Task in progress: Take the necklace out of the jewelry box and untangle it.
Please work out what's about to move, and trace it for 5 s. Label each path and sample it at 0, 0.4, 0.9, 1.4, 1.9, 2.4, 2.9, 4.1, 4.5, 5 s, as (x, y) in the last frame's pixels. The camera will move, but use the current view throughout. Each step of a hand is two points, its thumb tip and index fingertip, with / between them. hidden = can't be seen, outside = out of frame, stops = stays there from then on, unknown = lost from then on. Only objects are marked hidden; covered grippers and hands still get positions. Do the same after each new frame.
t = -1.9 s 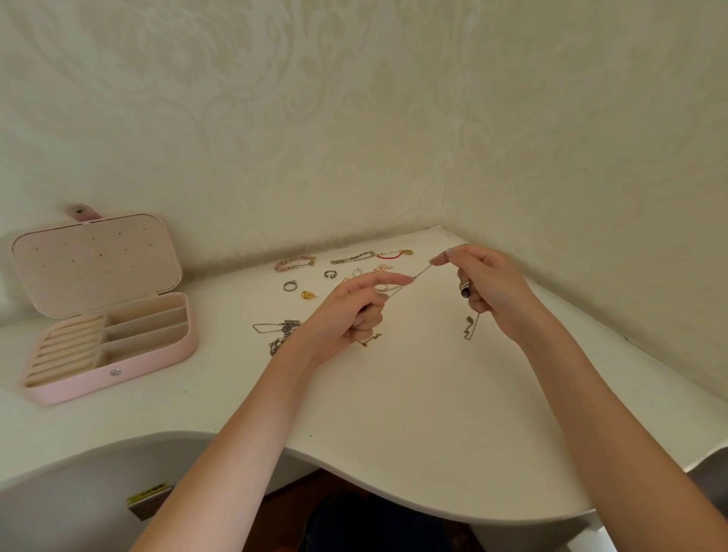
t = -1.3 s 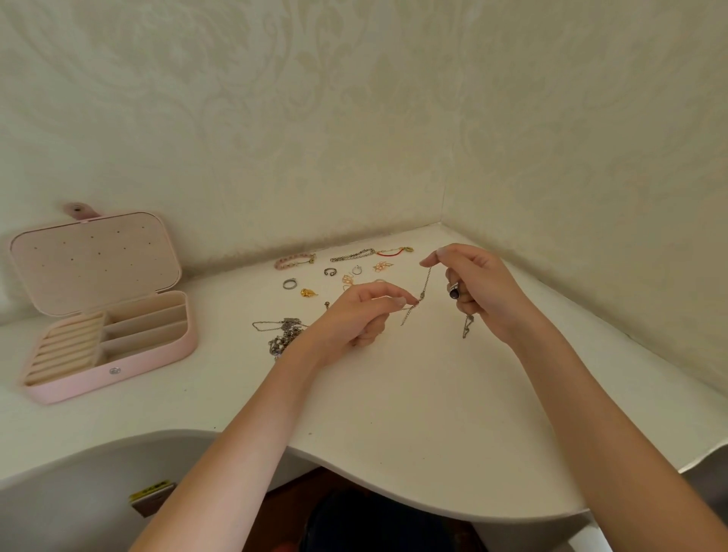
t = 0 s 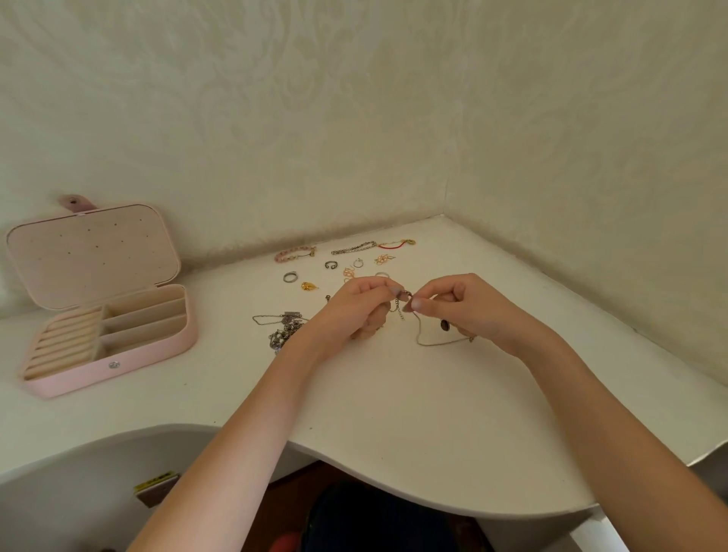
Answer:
thin necklace with black pendant: (424, 319) (431, 311) (427, 309) (431, 313) (434, 309) (432, 312) (431, 308) stops
left hand: (396, 289)/(405, 303) (392, 293)/(401, 306) (393, 293)/(388, 304) (388, 288)/(378, 296) (397, 282)/(405, 301) (401, 280)/(402, 293) (407, 286)/(404, 298) (371, 292)/(370, 297) (395, 291)/(419, 268) (359, 277)/(379, 282)
right hand: (408, 297)/(405, 308) (422, 291)/(424, 299) (426, 287)/(432, 296) (412, 286)/(407, 301) (416, 284)/(417, 297) (410, 281)/(407, 298) (412, 292)/(411, 302) (440, 277)/(415, 264) (432, 281)/(408, 273) (429, 282)/(408, 276)

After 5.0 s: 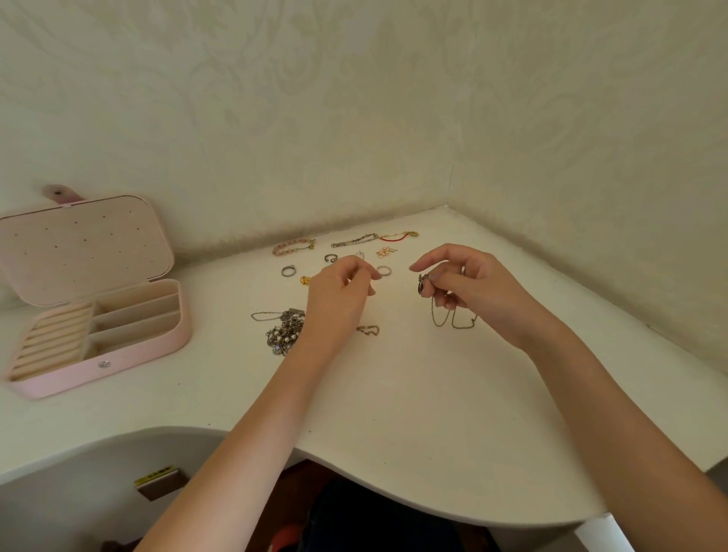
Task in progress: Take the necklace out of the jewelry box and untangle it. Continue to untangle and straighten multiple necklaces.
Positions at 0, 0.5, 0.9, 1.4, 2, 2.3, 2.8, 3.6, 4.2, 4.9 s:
thin necklace with black pendant: (438, 300) (428, 303) (426, 286) (393, 279) (405, 268) (444, 265) (487, 270) (497, 254) (474, 267) (433, 277)
left hand: (360, 272)/(381, 277) (417, 286)/(421, 276) (395, 276)/(402, 270) (355, 251)/(363, 256) (381, 217)/(388, 217) (414, 222)/(420, 211) (431, 224)/(401, 201) (426, 275)/(425, 272) (398, 266)/(401, 264) (309, 326)/(305, 306)
right hand: (434, 278)/(411, 271) (423, 277)/(416, 267) (427, 281)/(420, 271) (447, 282)/(440, 286) (470, 263)/(465, 258) (426, 204)/(420, 183) (426, 222)/(428, 226) (498, 239)/(509, 232) (498, 239)/(491, 251) (307, 319)/(299, 305)

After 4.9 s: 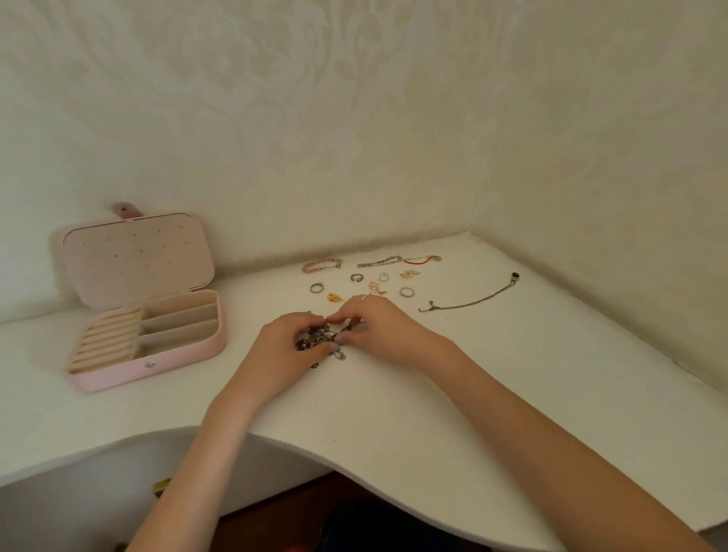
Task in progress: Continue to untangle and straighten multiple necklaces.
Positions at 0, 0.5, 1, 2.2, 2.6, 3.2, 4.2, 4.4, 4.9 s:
thin gold necklace: hidden hidden hidden (352, 286) (355, 298) (366, 276) (398, 295) (384, 307) (382, 265)
left hand: (336, 341)/(332, 321) (265, 316)/(284, 313) (299, 316)/(306, 304) (317, 286)/(321, 292) (308, 273)/(310, 289) (303, 278)/(301, 298) (334, 289)/(324, 309) (380, 277)/(373, 262) (324, 280)/(339, 277)
right hand: (334, 334)/(327, 320) (315, 320)/(309, 317) (303, 293)/(300, 298) (410, 249)/(411, 240) (399, 278)/(391, 270) (435, 255)/(439, 252) (389, 260)/(387, 243) (361, 257)/(351, 241) (410, 240)/(406, 228)

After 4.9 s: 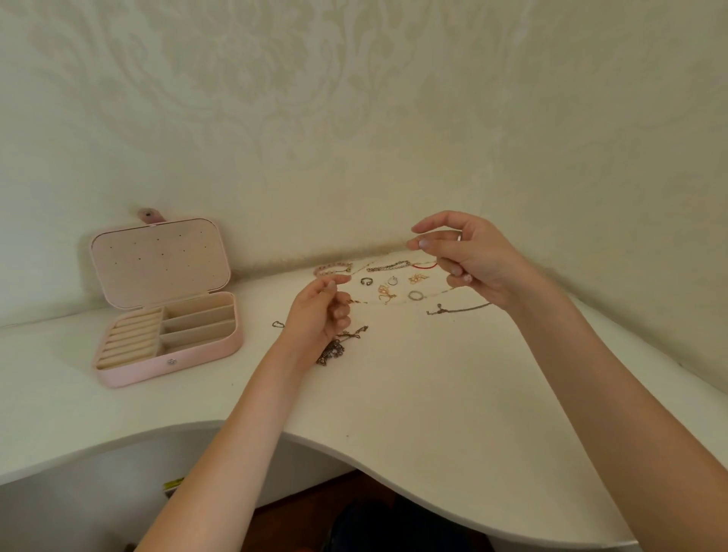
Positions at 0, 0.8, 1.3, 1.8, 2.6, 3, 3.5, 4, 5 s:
thin gold necklace: (392, 267) (430, 302) (531, 285) (532, 292) (504, 310) stops
tangled bunch of chains: (331, 348) (331, 348) (331, 348) (331, 348) (331, 348) (314, 345) (295, 350) (291, 348) (346, 339)
left hand: (335, 283)/(350, 279) (424, 294)/(447, 303) (460, 303)/(465, 306) (467, 310)/(467, 312) (310, 337)/(302, 311) (302, 348)/(306, 349) (282, 328)/(285, 337) (284, 328)/(284, 336) (364, 288)/(365, 289)
right hand: (419, 244)/(416, 233) (445, 257)/(425, 241) (552, 266)/(550, 257) (551, 287)/(533, 282) (349, 331)/(329, 312) (326, 333)/(324, 331) (295, 359)/(299, 346) (294, 343)/(299, 339) (366, 286)/(358, 270)

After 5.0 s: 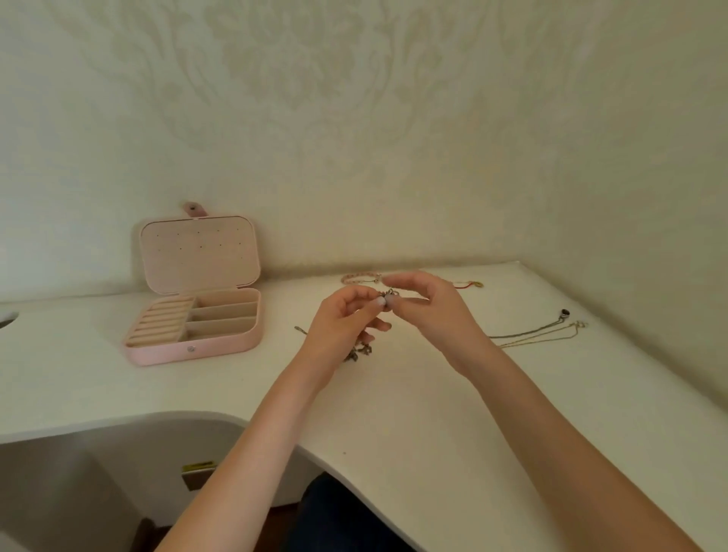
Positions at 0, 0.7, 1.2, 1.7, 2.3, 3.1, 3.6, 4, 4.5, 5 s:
long silver necklace with silver pendant: (387, 300) (380, 305) (379, 316) (382, 292) (398, 246) (423, 286) (420, 284) (437, 287) (468, 280) (543, 286)
tangled bunch of chains: (356, 351) (356, 351) (353, 347) (352, 350) (344, 348) (332, 353) (337, 353) (336, 353) (333, 353) (343, 349)
left hand: (384, 300)/(385, 301) (377, 304)/(367, 294) (375, 307)/(370, 302) (370, 296)/(375, 297) (332, 285)/(338, 291) (351, 299)/(351, 316) (339, 291)/(353, 303) (341, 308)/(355, 316) (342, 325)/(348, 345) (330, 346)/(323, 350)
right hand: (386, 298)/(380, 280) (382, 297)/(392, 299) (378, 314)/(376, 303) (392, 265)/(393, 266) (451, 216)/(447, 214) (491, 250)/(492, 249) (486, 248)/(485, 247) (502, 238)/(501, 237) (529, 211)/(530, 211) (534, 217)/(535, 214)

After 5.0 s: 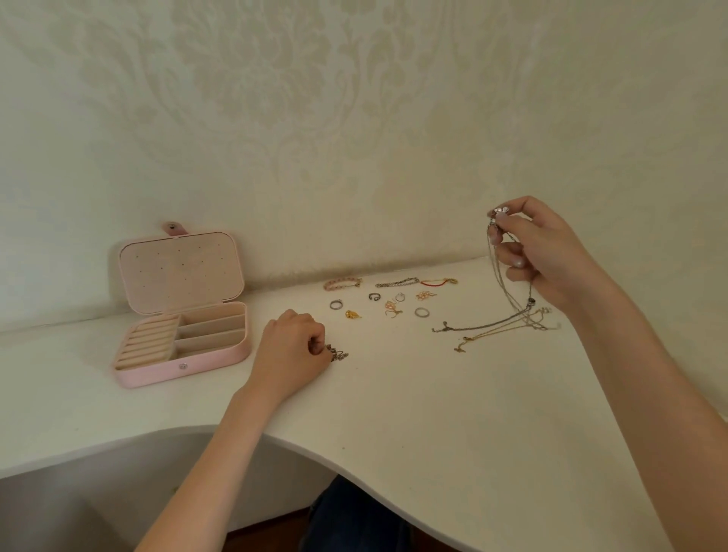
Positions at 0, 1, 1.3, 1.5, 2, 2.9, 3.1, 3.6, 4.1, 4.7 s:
thin necklace with black pendant: (487, 326) (487, 326) (487, 326) (487, 326) (487, 326) (487, 326) (488, 320) (495, 312) (488, 311) (488, 311)
long silver necklace with silver pendant: (508, 279) (501, 291) (507, 330) (510, 335) (518, 343) (519, 353) (506, 354) (508, 347) stops
tangled bunch of chains: (332, 353) (320, 350) (320, 350) (320, 350) (320, 350) (320, 350) (320, 350) (320, 350) (320, 350) (309, 347)
left hand: (319, 351)/(314, 355) (453, 337)/(462, 340) (448, 342)/(455, 347) (442, 334)/(455, 346) (462, 350)/(460, 344) (495, 354)/(480, 324) (498, 362)/(474, 321) (474, 341)/(469, 304) (301, 352)/(305, 318) (295, 330)/(301, 331)
right hand: (496, 218)/(497, 216) (549, 237)/(539, 237) (560, 298)/(549, 295) (561, 312)/(550, 310) (576, 316)/(567, 316) (539, 299)/(540, 280) (521, 312)/(519, 293) (533, 294)/(534, 282) (369, 328)/(357, 308) (297, 364)/(316, 339)

